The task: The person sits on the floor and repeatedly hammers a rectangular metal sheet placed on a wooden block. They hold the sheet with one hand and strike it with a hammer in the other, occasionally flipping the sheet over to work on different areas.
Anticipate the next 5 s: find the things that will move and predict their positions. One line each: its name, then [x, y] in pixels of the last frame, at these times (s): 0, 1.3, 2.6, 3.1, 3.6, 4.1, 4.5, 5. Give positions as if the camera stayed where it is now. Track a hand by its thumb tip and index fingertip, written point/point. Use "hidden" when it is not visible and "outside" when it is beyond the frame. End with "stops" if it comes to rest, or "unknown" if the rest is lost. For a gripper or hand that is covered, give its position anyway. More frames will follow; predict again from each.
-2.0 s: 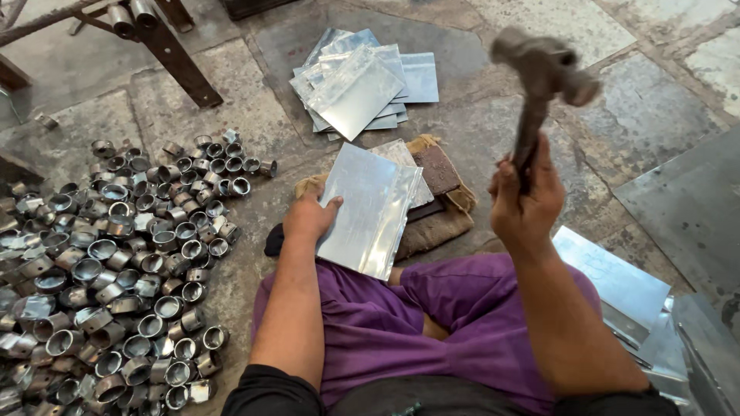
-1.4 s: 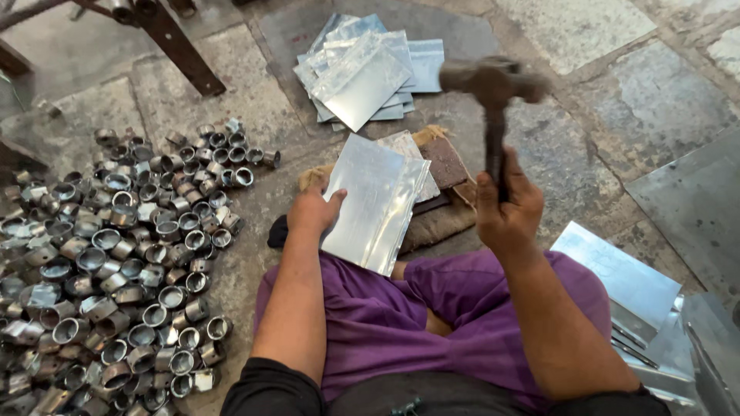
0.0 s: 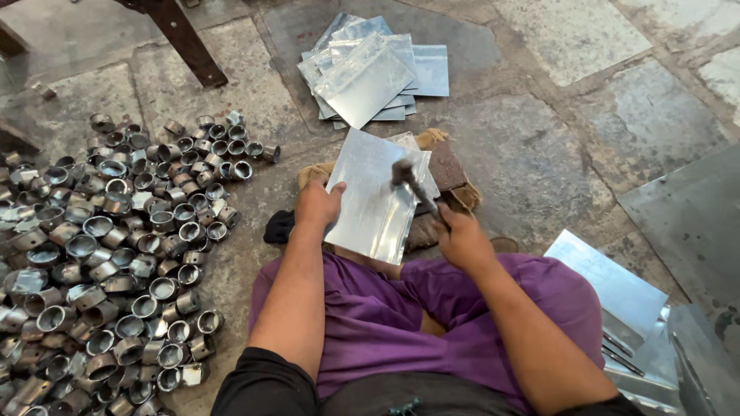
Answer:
rectangular shiny metal sheet: [375, 196] [381, 187] [369, 173] [366, 170] [359, 165] [353, 165] [358, 163] [349, 156]
ball-peen hammer: [424, 201] [427, 204] [428, 190] [425, 210] [451, 208] [425, 223] [428, 227] [459, 210]
left hand: [342, 184]/[326, 179] [350, 186]/[338, 184] [344, 180]/[332, 175] [341, 180]/[329, 175] [334, 176]/[323, 174] [331, 176]/[319, 174] [337, 172]/[323, 165] [326, 166]/[317, 161]
right hand: [439, 214]/[442, 200] [439, 222]/[441, 202] [433, 216]/[440, 201] [435, 235]/[435, 224] [451, 237]/[461, 213] [437, 249]/[440, 240] [439, 255]/[445, 256] [461, 236]/[468, 225]

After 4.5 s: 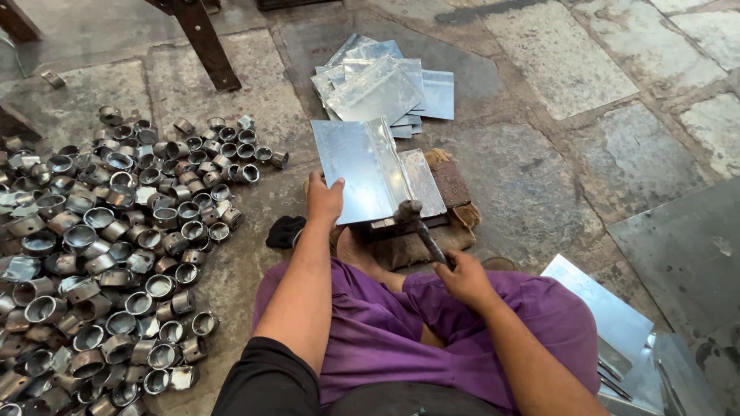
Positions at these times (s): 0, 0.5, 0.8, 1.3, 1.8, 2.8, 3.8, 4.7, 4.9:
rectangular shiny metal sheet: [362, 171] [354, 164] [354, 160] [351, 158] [355, 166] [381, 191] [355, 176] [364, 177] [365, 180]
ball-peen hammer: [427, 238] [459, 224] [661, 193] [451, 204] [457, 225] [464, 232] [670, 274] [432, 229] [544, 187]
left hand: [342, 178]/[328, 170] [331, 172]/[322, 166] [331, 171]/[324, 163] [329, 170]/[321, 163] [329, 172]/[319, 171] [342, 194]/[337, 204] [339, 178]/[319, 184] [347, 180]/[323, 187] [348, 181]/[326, 187]
right hand: [435, 266]/[440, 268] [459, 249]/[466, 239] [591, 226]/[611, 203] [458, 240]/[467, 214] [454, 243]/[455, 242] [457, 239]/[457, 243] [618, 273]/[648, 252] [444, 242]/[448, 222] [523, 217]/[543, 185]

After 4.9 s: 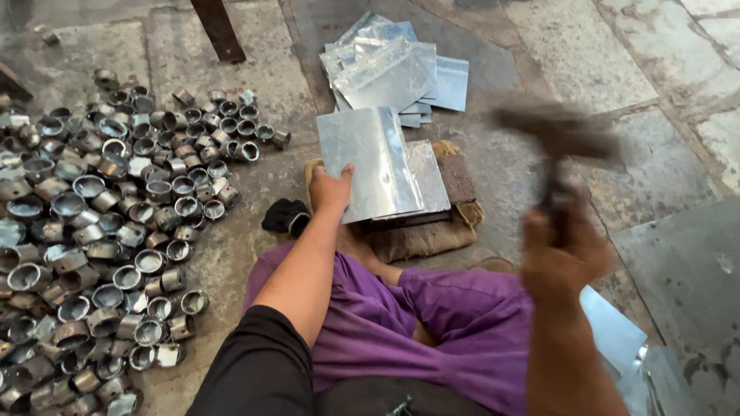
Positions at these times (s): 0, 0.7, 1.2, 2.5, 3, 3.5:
rectangular shiny metal sheet: [369, 164] [376, 168] [379, 171] [381, 182] [382, 182] [383, 192]
ball-peen hammer: [555, 185] [566, 196] [465, 192] [444, 206] [498, 221] [695, 250]
left hand: [351, 164]/[328, 169] [357, 171]/[333, 173] [359, 173]/[336, 177] [362, 177]/[335, 166] stops
right hand: [530, 213]/[554, 183] [546, 224]/[568, 193] [461, 218]/[471, 203] [445, 226]/[455, 207] [478, 223]/[476, 214] [674, 267]/[679, 230]

